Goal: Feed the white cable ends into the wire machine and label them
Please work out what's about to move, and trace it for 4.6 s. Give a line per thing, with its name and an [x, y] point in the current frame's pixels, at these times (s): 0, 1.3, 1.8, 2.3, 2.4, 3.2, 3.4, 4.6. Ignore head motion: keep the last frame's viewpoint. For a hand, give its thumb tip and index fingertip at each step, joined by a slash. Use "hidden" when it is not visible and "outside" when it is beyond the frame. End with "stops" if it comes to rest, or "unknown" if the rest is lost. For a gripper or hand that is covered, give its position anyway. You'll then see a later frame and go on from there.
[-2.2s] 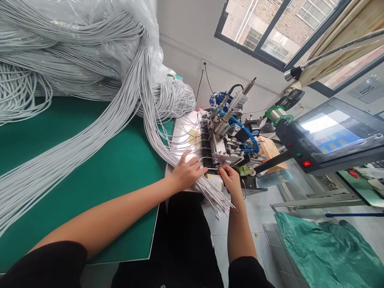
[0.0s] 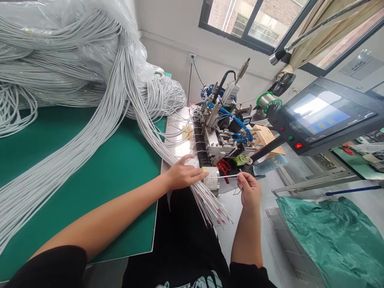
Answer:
white cable: [227, 177] [202, 161] [203, 160] [200, 159] [200, 159] hidden hidden hidden
white cable: hidden hidden hidden hidden hidden [221, 176] [219, 174] [208, 164]
left hand: [198, 173]/[208, 174] [195, 175]/[199, 162] [188, 173]/[195, 162] [189, 171]/[194, 163] [190, 171]/[194, 161] [198, 173]/[202, 176] [201, 174]/[197, 176] [193, 169]/[199, 165]
right hand: [239, 174]/[238, 175] [214, 161]/[215, 164] [213, 160]/[216, 165] [223, 172]/[221, 178] [225, 180]/[222, 185] [235, 177]/[234, 176] [234, 173]/[231, 172] [218, 166]/[218, 166]

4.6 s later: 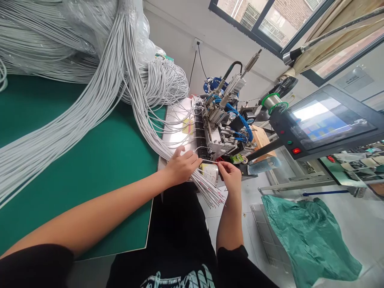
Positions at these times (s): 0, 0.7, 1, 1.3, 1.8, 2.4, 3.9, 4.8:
white cable: [210, 162] [205, 157] [205, 157] [202, 148] hidden hidden hidden hidden
white cable: hidden hidden hidden hidden [210, 172] [209, 163] [208, 159] [206, 157]
left hand: [194, 165]/[200, 162] [188, 165]/[193, 160] [189, 164]/[190, 162] [189, 164]/[193, 159] [192, 162]/[201, 162] [193, 161]/[197, 164] [193, 159]/[201, 159] [189, 161]/[197, 159]
right hand: [219, 164]/[218, 164] [214, 157]/[216, 162] [214, 157]/[215, 163] [221, 162]/[219, 167] [217, 174]/[215, 177] [219, 159]/[218, 161] [214, 158]/[214, 160] [215, 159]/[216, 165]

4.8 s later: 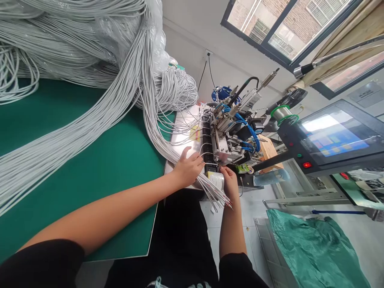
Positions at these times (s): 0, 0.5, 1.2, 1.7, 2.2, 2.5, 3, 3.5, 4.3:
white cable: hidden hidden [221, 172] [217, 172] [213, 166] [212, 166] [211, 166] hidden hidden
white cable: hidden hidden hidden hidden hidden hidden hidden [220, 193] [225, 177]
left hand: [195, 168]/[203, 166] [194, 168]/[203, 169] [205, 170]/[207, 170] [199, 169]/[200, 173] [198, 167]/[204, 167] [197, 166]/[203, 165] [194, 168]/[202, 165] [194, 169]/[203, 168] [205, 174]/[212, 176]
right hand: [221, 167]/[221, 173] [227, 196]/[228, 199] [233, 172]/[231, 175] [229, 166]/[227, 171] [221, 166]/[220, 170] [220, 166]/[221, 172] [220, 166]/[221, 173] [228, 197]/[227, 199] [241, 172]/[238, 176]

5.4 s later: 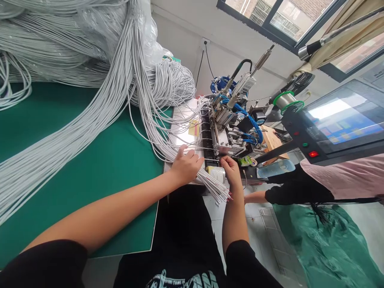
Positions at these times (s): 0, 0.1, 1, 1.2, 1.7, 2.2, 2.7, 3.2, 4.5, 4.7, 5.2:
white cable: hidden hidden hidden [221, 190] [227, 171] [221, 166] [212, 160] [212, 160] hidden hidden hidden
left hand: [195, 163]/[201, 161] [195, 163]/[202, 161] [195, 163]/[202, 164] [197, 163]/[203, 165] [201, 166]/[214, 168] [200, 168]/[208, 165] [196, 164]/[202, 162] [196, 165]/[199, 164] [201, 168]/[212, 169] [203, 168]/[209, 168] [200, 171]/[211, 164]
right hand: [221, 160]/[222, 165] [221, 160]/[222, 165] [234, 183]/[231, 186] [229, 195]/[228, 196] [237, 173]/[236, 174] [236, 164]/[232, 168] [222, 160]/[222, 166] [220, 159]/[221, 165] [234, 173]/[231, 174] [236, 168]/[233, 170] [233, 165]/[227, 169]

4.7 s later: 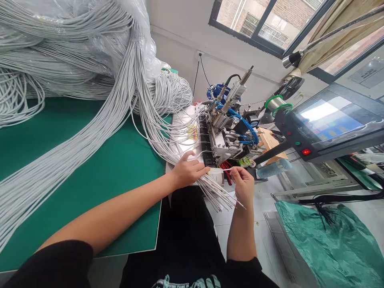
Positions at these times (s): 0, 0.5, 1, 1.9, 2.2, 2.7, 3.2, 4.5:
white cable: [221, 170] [218, 168] [213, 162] [211, 161] hidden hidden hidden hidden
white cable: hidden hidden hidden hidden hidden [222, 182] [229, 181] [212, 162]
left hand: [202, 168]/[208, 169] [199, 172]/[209, 165] [198, 165]/[206, 161] [196, 168]/[204, 162] [197, 166]/[206, 165] [205, 177]/[211, 173] [208, 182]/[218, 177] [197, 169]/[204, 163]
right hand: [233, 168]/[230, 170] [229, 165]/[225, 169] [221, 162]/[220, 166] [221, 162]/[221, 168] [231, 172]/[226, 177] [236, 192]/[229, 184] [243, 179]/[236, 176] [220, 161]/[222, 166]

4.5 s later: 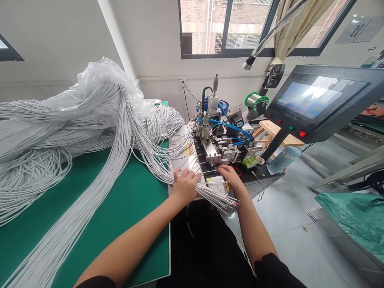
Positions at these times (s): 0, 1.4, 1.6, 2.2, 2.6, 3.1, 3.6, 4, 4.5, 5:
white cable: hidden [213, 177] [211, 175] [211, 174] [210, 172] [209, 171] [205, 166] hidden hidden hidden
white cable: hidden hidden hidden hidden hidden hidden hidden [210, 188] [212, 175] [213, 174]
left hand: [196, 183]/[201, 175] [202, 182]/[203, 181] [200, 180]/[199, 183] [197, 181]/[204, 177] [197, 181]/[203, 174] [197, 182]/[202, 174] [196, 182]/[201, 176] [196, 181]/[202, 178] [196, 181]/[205, 174] [192, 181]/[203, 179]
right hand: [217, 169]/[221, 173] [222, 171]/[220, 171] [220, 169]/[216, 169] [218, 173]/[219, 173] [218, 168]/[219, 172] [216, 169]/[220, 173] [221, 171]/[222, 176] [217, 187]/[218, 189] [220, 174]/[221, 177] [222, 167]/[222, 172]

